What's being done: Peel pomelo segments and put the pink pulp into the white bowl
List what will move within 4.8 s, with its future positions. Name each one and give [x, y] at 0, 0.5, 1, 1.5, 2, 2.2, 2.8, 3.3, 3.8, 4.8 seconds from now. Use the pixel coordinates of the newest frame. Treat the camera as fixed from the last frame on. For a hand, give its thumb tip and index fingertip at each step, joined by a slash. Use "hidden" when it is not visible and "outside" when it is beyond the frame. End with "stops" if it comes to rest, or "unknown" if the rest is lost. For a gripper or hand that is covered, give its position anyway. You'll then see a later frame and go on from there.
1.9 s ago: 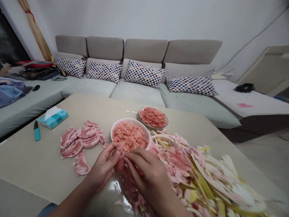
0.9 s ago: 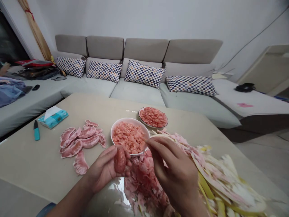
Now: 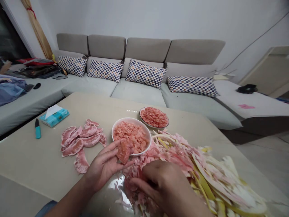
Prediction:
pink pomelo pulp segment: [123, 151] [123, 152] [123, 152] [124, 156] [124, 151] [124, 149] [125, 154] [124, 157] [120, 160] [120, 139]
left hand: [119, 150]/[124, 140] [121, 152]/[123, 138] [121, 154]/[123, 139] [126, 160]/[128, 141] [124, 153]/[124, 140] [123, 154]/[124, 138] [126, 159]/[127, 141] [130, 164]/[131, 146] [131, 166]/[132, 157] [133, 140]/[131, 139]
right hand: [135, 174]/[146, 186] [133, 162]/[129, 159] [142, 157]/[133, 152] [133, 150]/[128, 146] [135, 151]/[129, 148] [133, 153]/[127, 151] [136, 152]/[132, 151] [137, 162]/[136, 166] [133, 156]/[133, 159] [157, 183]/[153, 194]

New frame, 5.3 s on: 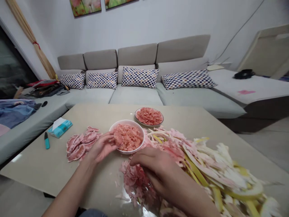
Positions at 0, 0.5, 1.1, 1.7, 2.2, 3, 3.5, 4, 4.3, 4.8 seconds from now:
pink pomelo pulp segment: [117, 139] [113, 141] [112, 146] [116, 146] [116, 145] [114, 143] [115, 144] [113, 143] [114, 144] [110, 149]
left hand: [116, 137]/[117, 133] [110, 143]/[113, 138] [110, 146]/[113, 137] [117, 149]/[117, 144] [116, 146]/[116, 142] [115, 145]/[116, 141] [114, 145]/[116, 141] [113, 143]/[113, 140] [114, 143]/[115, 138] [117, 149]/[119, 147]
right hand: [142, 164]/[129, 165] [129, 177]/[125, 188] [125, 148]/[118, 142] [118, 145]/[117, 147] [123, 137]/[123, 141] [117, 145]/[116, 146] [118, 141]/[118, 147] [123, 136]/[123, 141] [123, 138]/[122, 133] [117, 146]/[117, 142]

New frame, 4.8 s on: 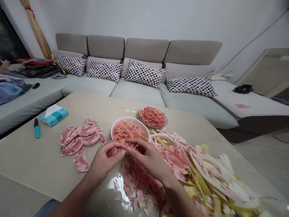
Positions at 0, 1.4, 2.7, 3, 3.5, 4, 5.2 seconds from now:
pink pomelo pulp segment: [116, 150] [121, 154] [125, 148] [122, 145] [121, 140] [119, 136] [126, 179]
left hand: [125, 151]/[127, 149] [115, 143]/[126, 142] [124, 151]/[117, 131] [124, 149]/[120, 136] [128, 140]/[124, 129] [126, 135]/[123, 127] [139, 170]/[138, 165]
right hand: [126, 147]/[124, 142] [124, 154]/[124, 155] [131, 140]/[132, 148] [127, 142]/[127, 145] [129, 141]/[129, 139] [138, 137]/[135, 135] [160, 187]/[145, 177]

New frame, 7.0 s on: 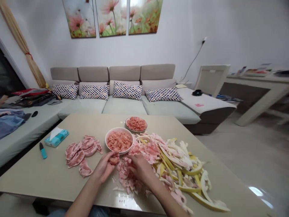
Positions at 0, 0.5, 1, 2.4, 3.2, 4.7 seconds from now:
pink pomelo pulp segment: [114, 160] [117, 144] [117, 143] [118, 141] [118, 141] [121, 140]
left hand: [116, 152]/[117, 152] [116, 143]/[117, 140] [118, 141]/[118, 143] [119, 141]/[120, 140] [118, 139]/[120, 133] [121, 140]/[119, 139]
right hand: [131, 166]/[127, 161] [118, 147]/[116, 142] [120, 143]/[119, 142] [122, 138]/[121, 139] [119, 144]/[118, 137] [121, 142]/[121, 139]

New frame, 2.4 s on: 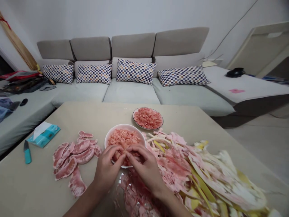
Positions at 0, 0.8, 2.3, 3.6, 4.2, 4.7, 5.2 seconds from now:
pink pomelo pulp segment: [121, 155] [122, 157] [126, 154] [123, 156] [118, 149] [123, 150] [125, 158]
left hand: [123, 154]/[124, 151] [121, 156]/[123, 140] [126, 156]/[123, 151] [125, 157]/[124, 153] [119, 150]/[120, 144] [123, 155]/[123, 142] [127, 158]/[126, 154]
right hand: [128, 152]/[127, 151] [123, 162]/[120, 151] [125, 160]/[125, 152] [128, 154]/[125, 157] [133, 148]/[130, 144] [131, 153]/[128, 146] [128, 154]/[126, 157]

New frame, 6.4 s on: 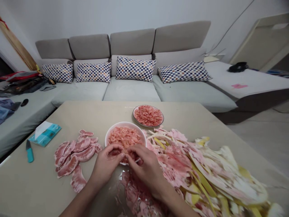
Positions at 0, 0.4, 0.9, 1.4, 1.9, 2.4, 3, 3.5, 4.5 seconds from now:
pink pomelo pulp segment: [123, 154] [122, 149] [123, 154] [115, 146] [122, 156] hidden hidden hidden hidden
left hand: [124, 153]/[123, 150] [123, 150]/[122, 144] [125, 153]/[124, 151] [117, 147]/[119, 140] [122, 153]/[126, 154] [116, 150]/[120, 151] [127, 163]/[134, 163] [110, 146]/[114, 136] unknown
right hand: [129, 154]/[126, 153] [131, 150]/[129, 147] [128, 151]/[128, 152] [133, 147]/[131, 145] [129, 153]/[127, 151] [130, 152]/[129, 153] [136, 147]/[132, 143] [135, 152]/[127, 142] [124, 215]/[120, 207]

